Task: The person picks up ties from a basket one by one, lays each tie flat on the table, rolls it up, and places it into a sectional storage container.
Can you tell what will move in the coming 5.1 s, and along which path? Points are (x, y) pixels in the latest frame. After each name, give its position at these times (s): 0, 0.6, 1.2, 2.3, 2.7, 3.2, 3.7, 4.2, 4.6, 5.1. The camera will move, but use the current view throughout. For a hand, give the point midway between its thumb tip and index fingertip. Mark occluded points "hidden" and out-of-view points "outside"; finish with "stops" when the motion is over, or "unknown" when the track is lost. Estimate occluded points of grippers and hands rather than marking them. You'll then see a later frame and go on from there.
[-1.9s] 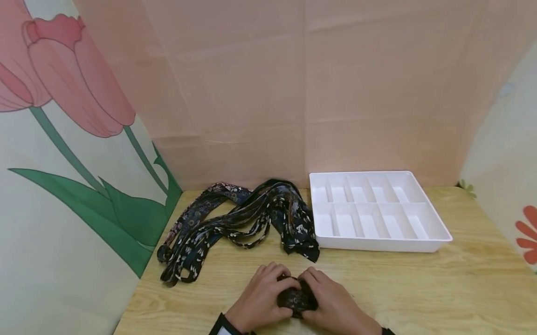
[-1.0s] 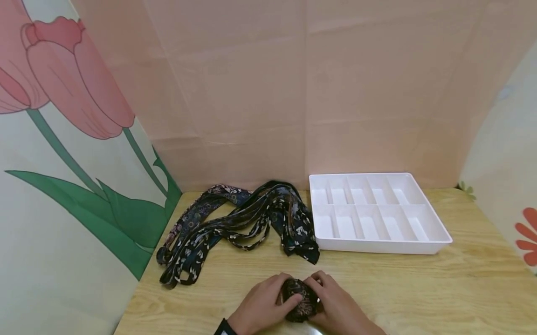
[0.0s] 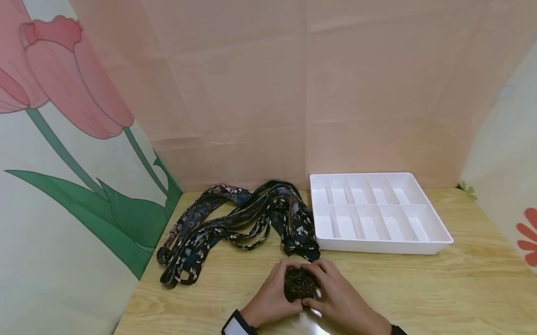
dark brown patterned tie: (300, 285) (300, 285) (318, 270) (377, 214) (375, 218) (373, 219) (373, 220) stops
black tie with white flowers: (297, 234) (297, 234) (297, 234) (297, 234) (297, 234) (297, 234) (297, 234) (297, 234) (290, 253) (286, 243)
left hand: (314, 284) (314, 283) (311, 250) (333, 227) (333, 228) (333, 227) (333, 228) (334, 228) (319, 227) (271, 230)
right hand: (317, 281) (314, 287) (329, 267) (392, 212) (389, 219) (387, 220) (388, 223) (389, 225) (388, 225) (385, 219)

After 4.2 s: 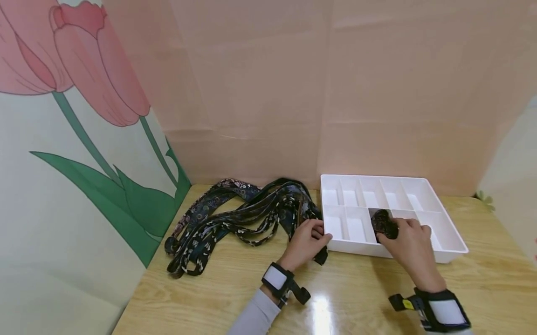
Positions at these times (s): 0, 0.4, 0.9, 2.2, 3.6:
black tie with white flowers: (302, 211) (312, 247) (303, 238) (287, 257) (322, 273)
left hand: (343, 230) (328, 228) (279, 227) (303, 259) (285, 248)
right hand: (401, 230) (400, 230) (398, 224) (313, 257) (381, 292)

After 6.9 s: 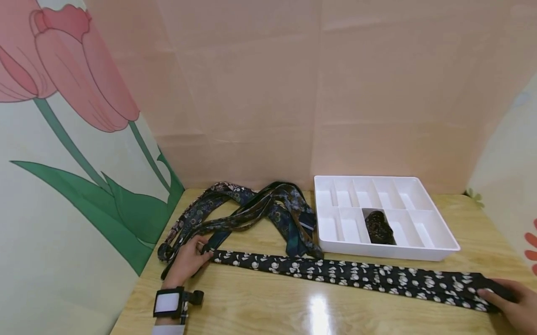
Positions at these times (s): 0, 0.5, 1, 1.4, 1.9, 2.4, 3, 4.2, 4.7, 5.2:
black tie with white flowers: (348, 274) (349, 275) (349, 274) (341, 273) (350, 275) (354, 276) (356, 276) (360, 276) stops
left hand: (225, 249) (227, 252) (225, 255) (219, 257) (221, 257) (235, 255) (243, 256) (266, 264) stops

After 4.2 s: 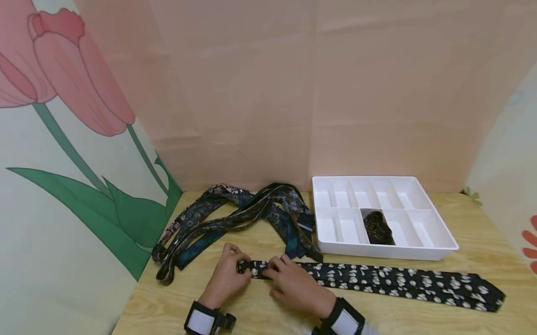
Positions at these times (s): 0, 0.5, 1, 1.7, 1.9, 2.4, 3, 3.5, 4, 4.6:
left hand: (265, 266) (261, 267) (262, 267) (268, 274) (270, 275) (274, 276) (280, 279) (282, 280) (284, 284) (288, 283)
right hand: (279, 283) (274, 280) (263, 270) (270, 272) (271, 273) (275, 275) (280, 281) (283, 282) (284, 283) (289, 283)

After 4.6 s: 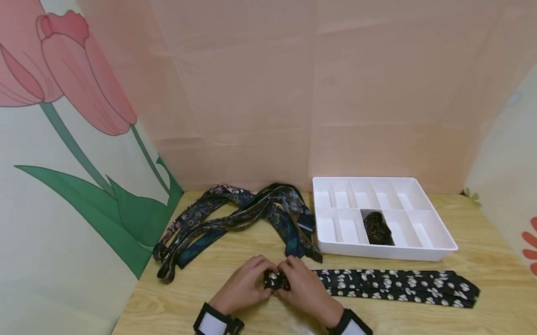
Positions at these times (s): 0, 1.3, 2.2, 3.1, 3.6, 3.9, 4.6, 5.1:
black tie with white flowers: (357, 284) (349, 285) (347, 286) (344, 287) (344, 288) (343, 288) (343, 290) (290, 288)
left hand: (288, 282) (292, 288) (293, 284) (296, 287) (298, 288) (297, 287) (299, 289) (303, 289)
right hand: (288, 282) (291, 286) (295, 285) (295, 286) (297, 287) (297, 286) (298, 288) (301, 290)

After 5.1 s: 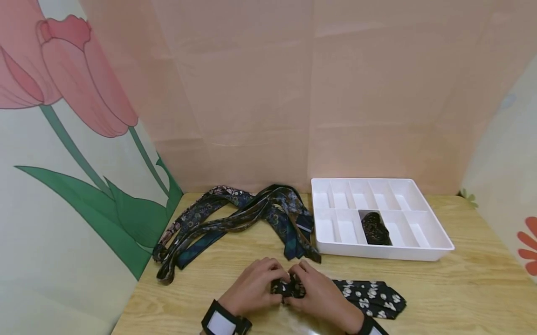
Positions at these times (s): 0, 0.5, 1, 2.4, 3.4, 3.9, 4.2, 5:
black tie with white flowers: (289, 288) (293, 289) (294, 291) (296, 290) (298, 294) (300, 297) (300, 296) (301, 302)
left hand: (302, 289) (306, 290) (307, 291) (308, 289) (313, 294) (316, 298) stops
right hand: (300, 290) (304, 292) (306, 293) (311, 294) (313, 296) (312, 297) stops

